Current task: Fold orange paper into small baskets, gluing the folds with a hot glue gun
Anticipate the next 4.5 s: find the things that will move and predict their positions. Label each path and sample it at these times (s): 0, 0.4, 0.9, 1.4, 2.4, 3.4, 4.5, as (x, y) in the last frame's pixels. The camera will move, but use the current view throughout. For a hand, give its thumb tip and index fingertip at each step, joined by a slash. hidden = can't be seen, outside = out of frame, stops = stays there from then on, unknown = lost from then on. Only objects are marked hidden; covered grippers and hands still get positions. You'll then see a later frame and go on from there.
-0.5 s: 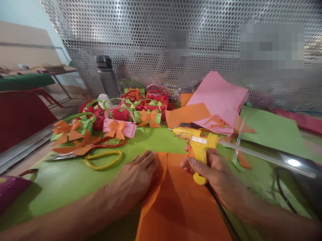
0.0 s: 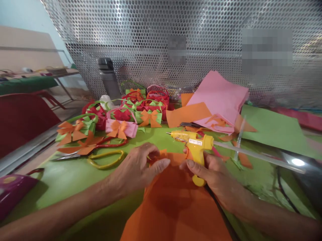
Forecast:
yellow hot glue gun: (195, 147) (205, 137) (210, 148) (201, 158) (191, 157) (191, 155) (192, 158)
folded orange paper sheet: (175, 202) (176, 202) (165, 208) (165, 209) (162, 214) stops
left hand: (168, 160)/(159, 161) (162, 172)/(157, 170) (154, 175)/(151, 176) (147, 171)/(148, 175) stops
right hand: (186, 159)/(182, 161) (196, 153)/(195, 161) (206, 172)/(209, 174) (202, 183)/(205, 186) (193, 178)/(183, 166) (194, 177)/(182, 160) (194, 181)/(178, 157)

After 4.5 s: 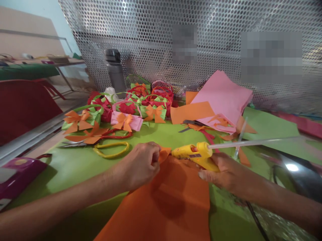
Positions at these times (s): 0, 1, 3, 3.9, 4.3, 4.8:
yellow hot glue gun: (195, 153) (196, 153) (190, 146) (199, 146) (202, 147) (202, 147)
folded orange paper sheet: (166, 199) (166, 199) (165, 202) (163, 199) (159, 198) (162, 199)
left hand: (152, 162)/(154, 165) (151, 163)/(153, 166) (152, 163)/(154, 167) (163, 155)/(163, 163) (163, 153)/(165, 159) (159, 161)/(159, 167)
right hand: (197, 173)/(181, 150) (197, 173)/(182, 151) (197, 165)/(197, 162) (192, 157)/(193, 164) (195, 157)/(192, 161) (195, 157)/(192, 161)

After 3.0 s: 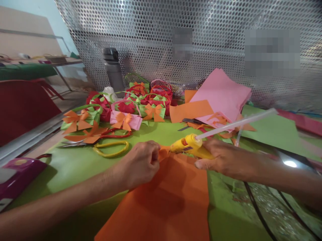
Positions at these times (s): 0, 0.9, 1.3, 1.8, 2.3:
yellow hot glue gun: (189, 145) (198, 145) (201, 145) stops
folded orange paper sheet: (165, 199) (163, 197) (159, 196) (162, 196) (168, 192)
left hand: (152, 162)/(153, 165) (162, 153)/(163, 161) (162, 151)/(164, 158) (158, 159)/(159, 165) (154, 164)/(158, 156)
right hand: (196, 163)/(196, 160) (192, 155)/(193, 162) stops

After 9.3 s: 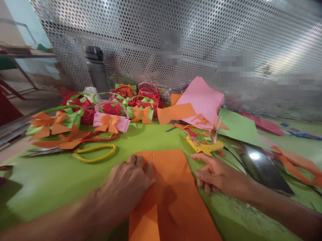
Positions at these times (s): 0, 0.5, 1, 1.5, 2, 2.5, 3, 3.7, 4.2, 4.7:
folded orange paper sheet: (170, 197) (170, 205) (177, 207) (176, 209) (174, 208) (166, 199) (162, 195) (163, 194) stops
left hand: (148, 176)/(146, 170) (160, 185)/(147, 174) (167, 199)/(167, 189) (168, 209)/(171, 189) (168, 214)/(165, 194) (162, 200)/(156, 199) (156, 187)/(158, 188) (155, 191)/(155, 195) stops
right hand: (193, 171)/(190, 158) (194, 192)/(202, 192) (192, 172)/(196, 176) (192, 170)/(189, 169) (189, 166)/(181, 160) (169, 174)/(161, 165) (168, 175)/(162, 173) (169, 172)/(165, 161) (171, 174)/(167, 160) (169, 173)/(161, 164)

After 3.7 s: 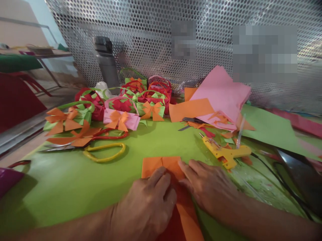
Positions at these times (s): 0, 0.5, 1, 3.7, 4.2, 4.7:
folded orange paper sheet: (177, 204) (177, 204) (178, 203) (175, 210) (171, 225) (169, 231)
right hand: (182, 178)/(178, 165) (185, 179)/(180, 163) (183, 180)/(174, 168) (179, 180)/(170, 166) (184, 174)/(179, 161) (188, 196)/(182, 191)

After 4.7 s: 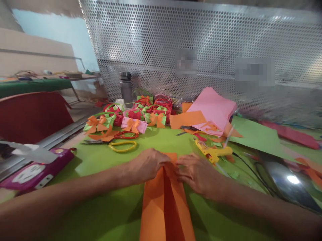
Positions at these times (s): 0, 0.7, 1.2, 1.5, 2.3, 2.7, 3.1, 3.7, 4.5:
folded orange paper sheet: (165, 199) (171, 189) (176, 187) (174, 182) (180, 177) (181, 179) (179, 179) (183, 183) (182, 191)
right hand: (180, 176)/(176, 176) (180, 162)/(175, 153) (175, 153)/(174, 154) (178, 148)/(181, 154) (185, 139)/(188, 144) (184, 141)/(187, 141) (188, 159)/(179, 136) (188, 156)/(177, 134) (183, 160)/(172, 136)

